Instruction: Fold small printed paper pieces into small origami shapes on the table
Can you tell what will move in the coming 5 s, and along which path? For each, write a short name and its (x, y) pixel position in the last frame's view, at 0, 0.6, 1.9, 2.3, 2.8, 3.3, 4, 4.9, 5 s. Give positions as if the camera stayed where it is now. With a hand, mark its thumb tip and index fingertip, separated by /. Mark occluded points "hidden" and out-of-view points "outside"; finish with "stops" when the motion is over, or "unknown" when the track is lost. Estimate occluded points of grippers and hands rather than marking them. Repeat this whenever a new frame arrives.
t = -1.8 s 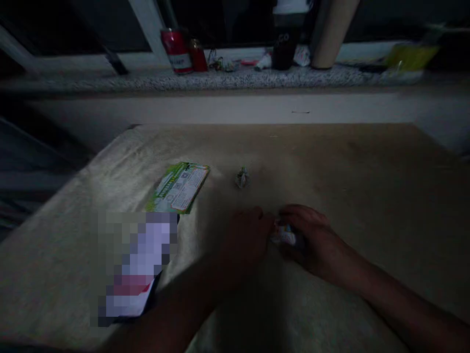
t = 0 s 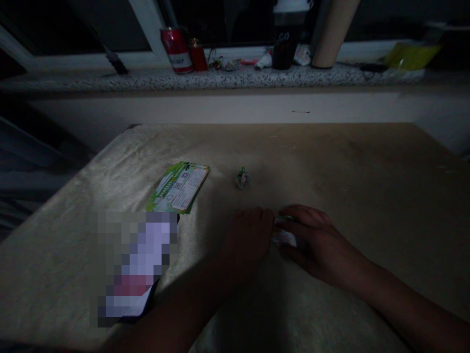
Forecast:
left hand: (268, 226)/(270, 229) (269, 224)/(270, 225) (271, 231)/(269, 222) (263, 230)/(267, 217) (259, 231)/(265, 221) (258, 229)/(262, 221) (263, 233)/(268, 234) (272, 240)/(267, 233) (273, 242)/(267, 233)
right hand: (288, 244)/(274, 228) (286, 245)/(269, 227) (288, 245)/(273, 230) (288, 245)/(273, 232) (288, 245)/(272, 231) (288, 244)/(273, 232) (288, 244)/(272, 232) (298, 253)/(274, 230) (299, 254)/(273, 230)

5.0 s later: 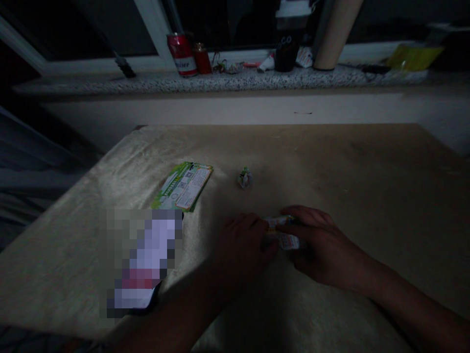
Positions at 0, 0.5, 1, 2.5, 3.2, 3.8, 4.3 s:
partly folded printed paper piece: (281, 234) (281, 234) (283, 234) (289, 237) stops
left hand: (275, 240)/(268, 232) (285, 250)/(267, 230) (278, 249)/(270, 230) (278, 240)/(275, 236) (277, 235)/(281, 233) (286, 242)/(285, 249) (285, 234)/(285, 241)
right hand: (300, 253)/(275, 229) (300, 253)/(276, 231) (295, 249)/(276, 233) (297, 252)/(283, 231) (300, 234)/(286, 223) (301, 232)/(299, 236) (299, 238)/(294, 242)

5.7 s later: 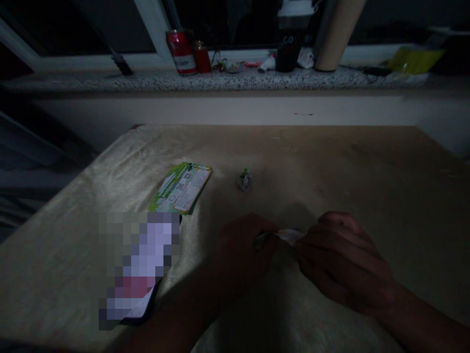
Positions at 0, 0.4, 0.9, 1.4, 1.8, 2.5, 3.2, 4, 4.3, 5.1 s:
partly folded printed paper piece: (289, 236) (291, 231) (293, 232) (295, 234) (293, 236) (288, 235) (297, 269) (297, 248) (293, 237) (289, 218)
left hand: (268, 231)/(276, 234) (276, 233)/(281, 232) (281, 240)/(287, 240) (282, 251)/(293, 248) (278, 250)/(291, 248) (272, 232)/(271, 226) (285, 252)/(281, 220) (286, 256)/(298, 242) (281, 249)/(288, 239) (280, 230)/(266, 242)
right hand: (299, 249)/(299, 257) (308, 240)/(309, 246) (304, 235)/(306, 237) (304, 237)/(302, 238) (305, 232)/(304, 236) (305, 233)/(305, 238) (310, 251)/(298, 246) (309, 247)/(304, 242) (307, 246)/(307, 242) (304, 227)/(309, 237)

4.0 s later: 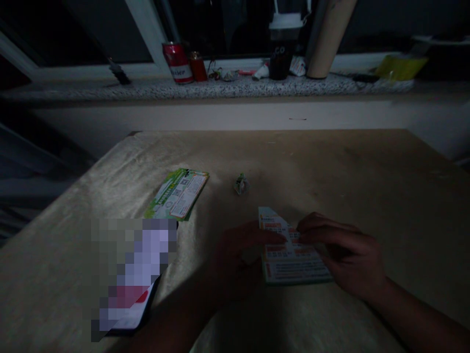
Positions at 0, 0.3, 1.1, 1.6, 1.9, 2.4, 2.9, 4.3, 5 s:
partly folded printed paper piece: (291, 253) (288, 242) (284, 223) (283, 220) (281, 220) (280, 217) (278, 220) (284, 220) (285, 222)
left hand: (281, 261)/(291, 247) (276, 254)/(282, 244) (275, 234)/(262, 247) (276, 229)/(259, 239) (278, 229)/(255, 236) (274, 226)/(252, 236) (284, 235)/(258, 217) (278, 241)/(271, 201) (283, 241)/(268, 204)
right hand: (304, 251)/(298, 247) (301, 250)/(300, 246) (299, 231)/(303, 242) (299, 228)/(305, 241) (302, 225)/(305, 238) (299, 228)/(298, 241) (295, 230)/(296, 244) (303, 229)/(305, 246) (295, 232)/(295, 239)

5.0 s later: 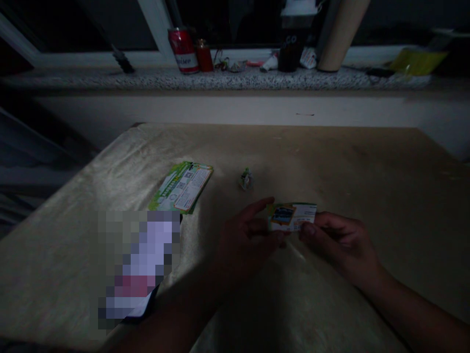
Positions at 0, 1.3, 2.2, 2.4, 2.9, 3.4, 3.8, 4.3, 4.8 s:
partly folded printed paper piece: (292, 218) (294, 219) (284, 237) (286, 233) (283, 232) (276, 238) (274, 239) (275, 237) (277, 234)
left hand: (289, 237)/(274, 199) (284, 229)/(266, 203) (278, 241)/(288, 248) (280, 245)/(290, 254) (270, 241)/(277, 247) (268, 257)/(278, 253) (266, 265)/(276, 263) (270, 262)/(271, 265) (271, 239)/(269, 243)
right hand: (302, 228)/(301, 235) (299, 235)/(295, 233) (299, 238)/(291, 241) (297, 232)/(298, 245) (289, 236)/(295, 249) (284, 243)/(275, 244) (286, 246)/(277, 239) (288, 247)/(286, 249) (287, 245)/(287, 250)

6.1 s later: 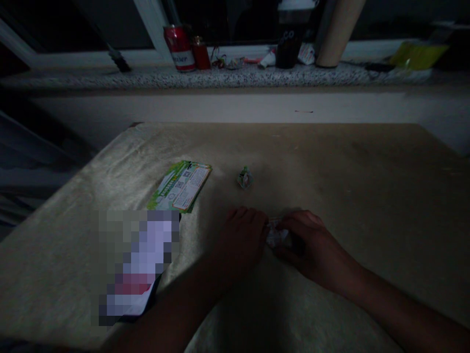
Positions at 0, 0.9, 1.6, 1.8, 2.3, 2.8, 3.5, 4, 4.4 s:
left hand: (266, 227)/(265, 231) (264, 227)/(265, 230) (262, 226)/(262, 229) (262, 225)/(262, 229) (263, 225)/(263, 227) (263, 225)/(262, 227) (262, 225)/(263, 226) (262, 225)/(264, 226) (270, 240)/(266, 226)
right hand: (279, 246)/(275, 234) (278, 247)/(275, 234) (278, 247)/(274, 232) (277, 246)/(273, 232) (278, 247)/(273, 230) (279, 245)/(275, 229) (278, 247)/(269, 232) stops

